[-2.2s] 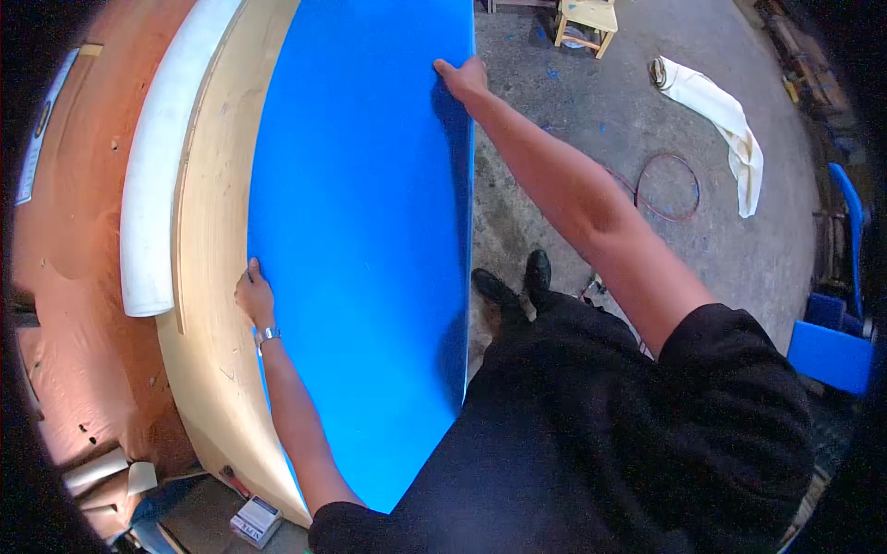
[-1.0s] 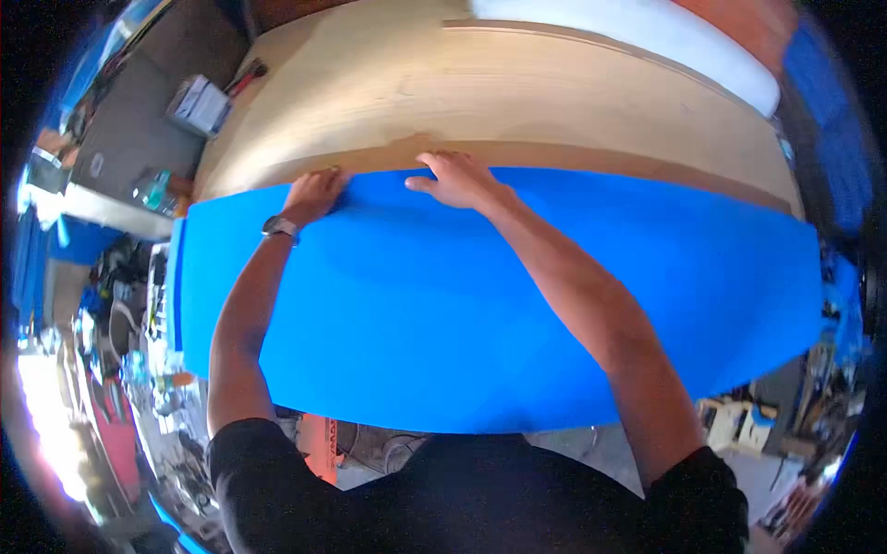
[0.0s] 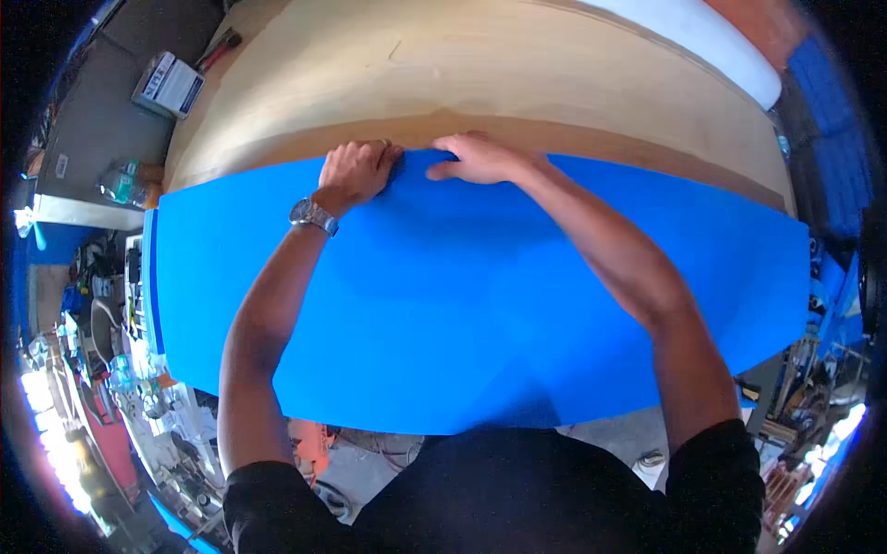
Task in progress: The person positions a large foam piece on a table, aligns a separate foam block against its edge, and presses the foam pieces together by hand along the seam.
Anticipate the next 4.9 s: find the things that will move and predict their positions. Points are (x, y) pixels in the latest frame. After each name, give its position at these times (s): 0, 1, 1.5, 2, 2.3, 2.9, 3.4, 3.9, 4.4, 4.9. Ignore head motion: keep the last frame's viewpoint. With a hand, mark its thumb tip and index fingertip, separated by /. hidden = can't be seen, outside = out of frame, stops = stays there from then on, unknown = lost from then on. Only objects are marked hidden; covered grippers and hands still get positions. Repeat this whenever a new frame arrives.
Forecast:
left hand: (396, 152)/(380, 158) (616, 179)/(577, 174) (598, 167)/(564, 169) (568, 161)/(543, 164) (689, 188)/(663, 188) (700, 190)/(677, 191) (726, 200)/(706, 195) (732, 199)/(709, 197) (749, 208)/(740, 206) (732, 199)/(712, 195)
right hand: (433, 172)/(438, 150) (621, 195)/(619, 180) (621, 183)/(616, 165) (684, 205)/(678, 191) (687, 202)/(683, 191) (712, 202)/(705, 191) (718, 206)/(719, 194) (745, 209)/(741, 202) stops

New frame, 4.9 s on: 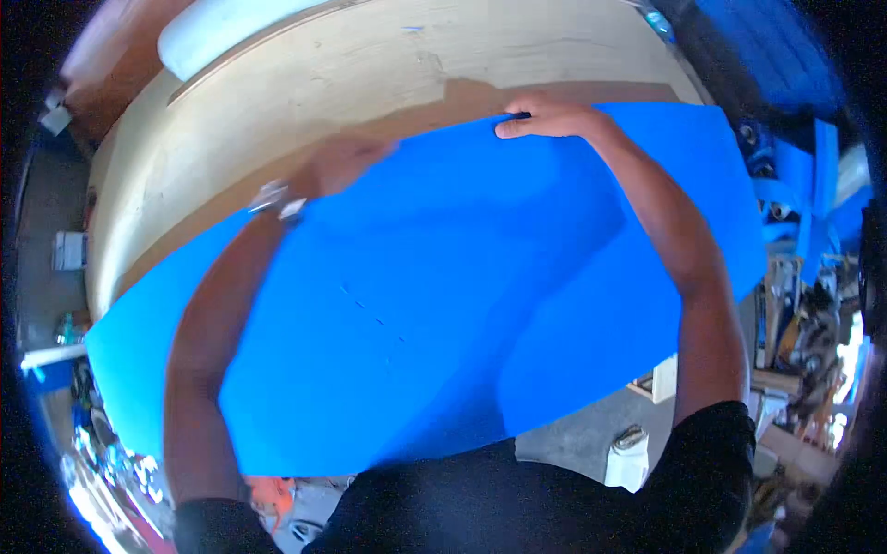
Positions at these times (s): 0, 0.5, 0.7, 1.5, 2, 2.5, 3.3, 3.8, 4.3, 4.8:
left hand: (388, 147)/(382, 157) (532, 113)/(497, 135) (593, 105)/(566, 116) (510, 112)/(475, 133) (668, 104)/(648, 108) (679, 100)/(663, 103) (714, 239)/(729, 209) (725, 275)/(719, 258) (706, 295)/(702, 277) (610, 354)/(595, 339)
right hand: (501, 130)/(508, 120) (580, 125)/(567, 111) (598, 120)/(592, 115) (666, 114)/(654, 110) (673, 111)/(675, 111) (670, 107)/(667, 104) (736, 260)/(750, 236) (731, 271)/(722, 257) (720, 271)/(725, 262) (629, 350)/(642, 318)

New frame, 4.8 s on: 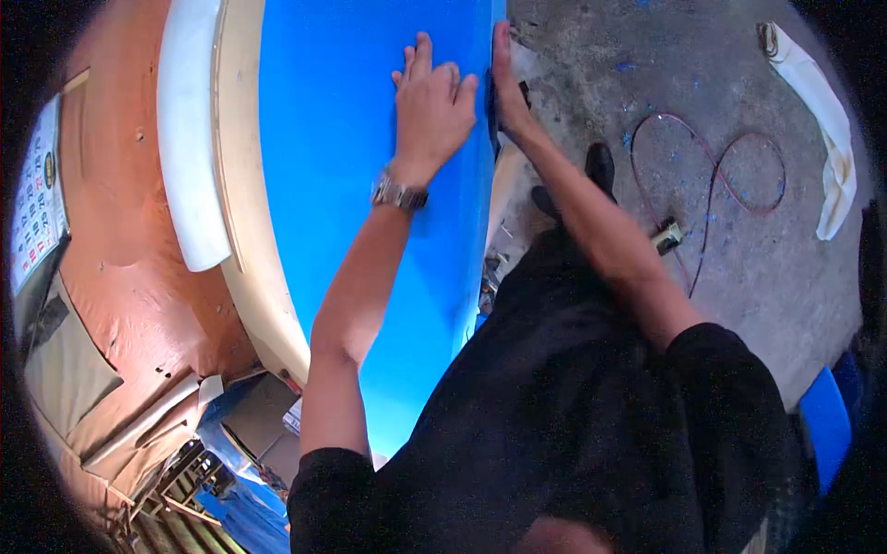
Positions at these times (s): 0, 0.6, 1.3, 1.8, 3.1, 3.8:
left hand: (475, 82)/(451, 93) (477, 85)/(453, 104) (473, 119)/(454, 115) (464, 158)/(446, 170) (481, 160)/(465, 144) (464, 242)/(443, 251)

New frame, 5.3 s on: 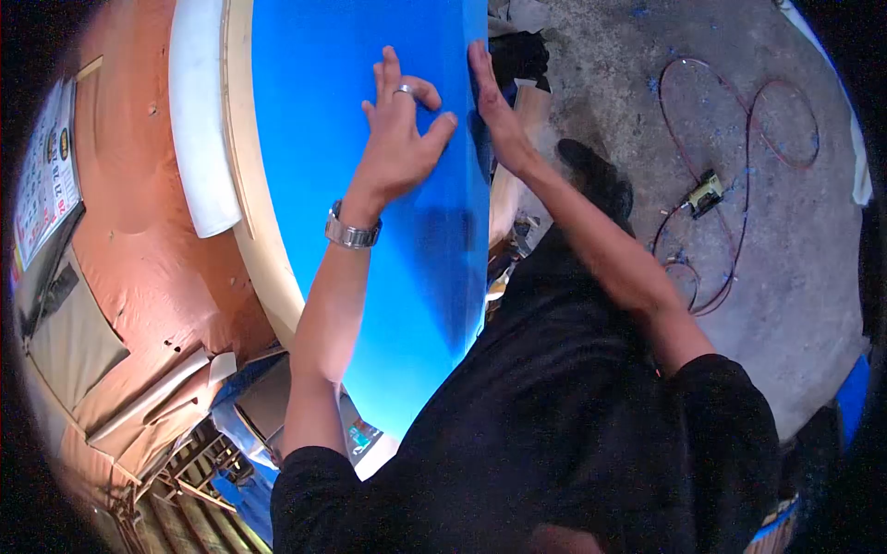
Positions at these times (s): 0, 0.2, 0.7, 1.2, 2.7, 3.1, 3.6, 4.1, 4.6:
left hand: (450, 136)/(430, 128) (456, 162)/(433, 165) (463, 169)/(446, 173) (467, 176)/(449, 163) (470, 252)/(456, 243) (439, 265)/(413, 227) (456, 296)/(439, 260) (454, 323)/(438, 300) (463, 365)/(438, 341)

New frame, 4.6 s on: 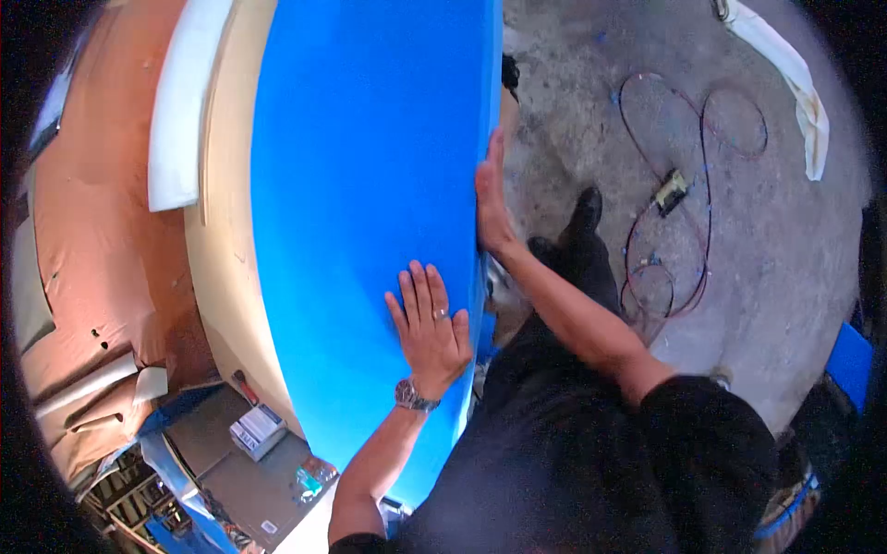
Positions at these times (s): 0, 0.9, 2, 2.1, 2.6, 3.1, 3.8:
large blue foam sheet: (367, 173) (367, 173) (367, 173) (382, 68) (371, 232) (410, 386) (393, 379)
left hand: (465, 310)/(432, 270) (476, 325)/(443, 280) (284, 7)/(278, 29) (278, 22)/(273, 43) (269, 314)/(271, 312) (417, 405)/(381, 403) (400, 429)/(370, 421)
right hand: (474, 173)/(480, 140) outside (462, 124)/(505, 95) (482, 17)/(521, 14) (455, 170)/(497, 138) (443, 498)/(461, 495) (483, 369)/(419, 389)

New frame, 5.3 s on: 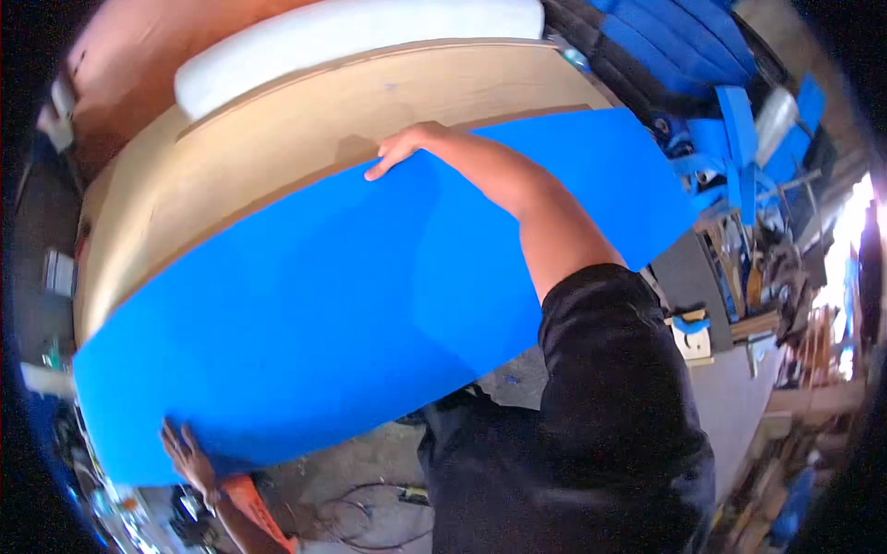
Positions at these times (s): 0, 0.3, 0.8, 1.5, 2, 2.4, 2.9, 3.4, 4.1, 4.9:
large blue foam sheet: (395, 291) (474, 245) (255, 292) stops
long narrow blue foam block: (95, 425) (95, 425) (95, 425) (95, 425) (95, 425) (95, 425) (95, 425) (95, 425) (96, 415) (71, 446)
left hand: (190, 433)/(166, 421) (207, 294)/(190, 289) (533, 124)/(510, 131) (362, 232)/(326, 222) (273, 486)/(272, 495) (325, 479)/(331, 451) (212, 512)/(221, 500) (157, 478)/(159, 468) (103, 423)/(90, 414) unknown
right hand: (371, 178)/(390, 166) (508, 138)/(512, 136) (595, 125)/(595, 124) (597, 89)/(598, 88) (456, 163)/(447, 136) (368, 211)/(373, 174) (138, 521)/(120, 498) (142, 384)/(130, 366) (134, 378)/(126, 358) (134, 377)/(128, 359)

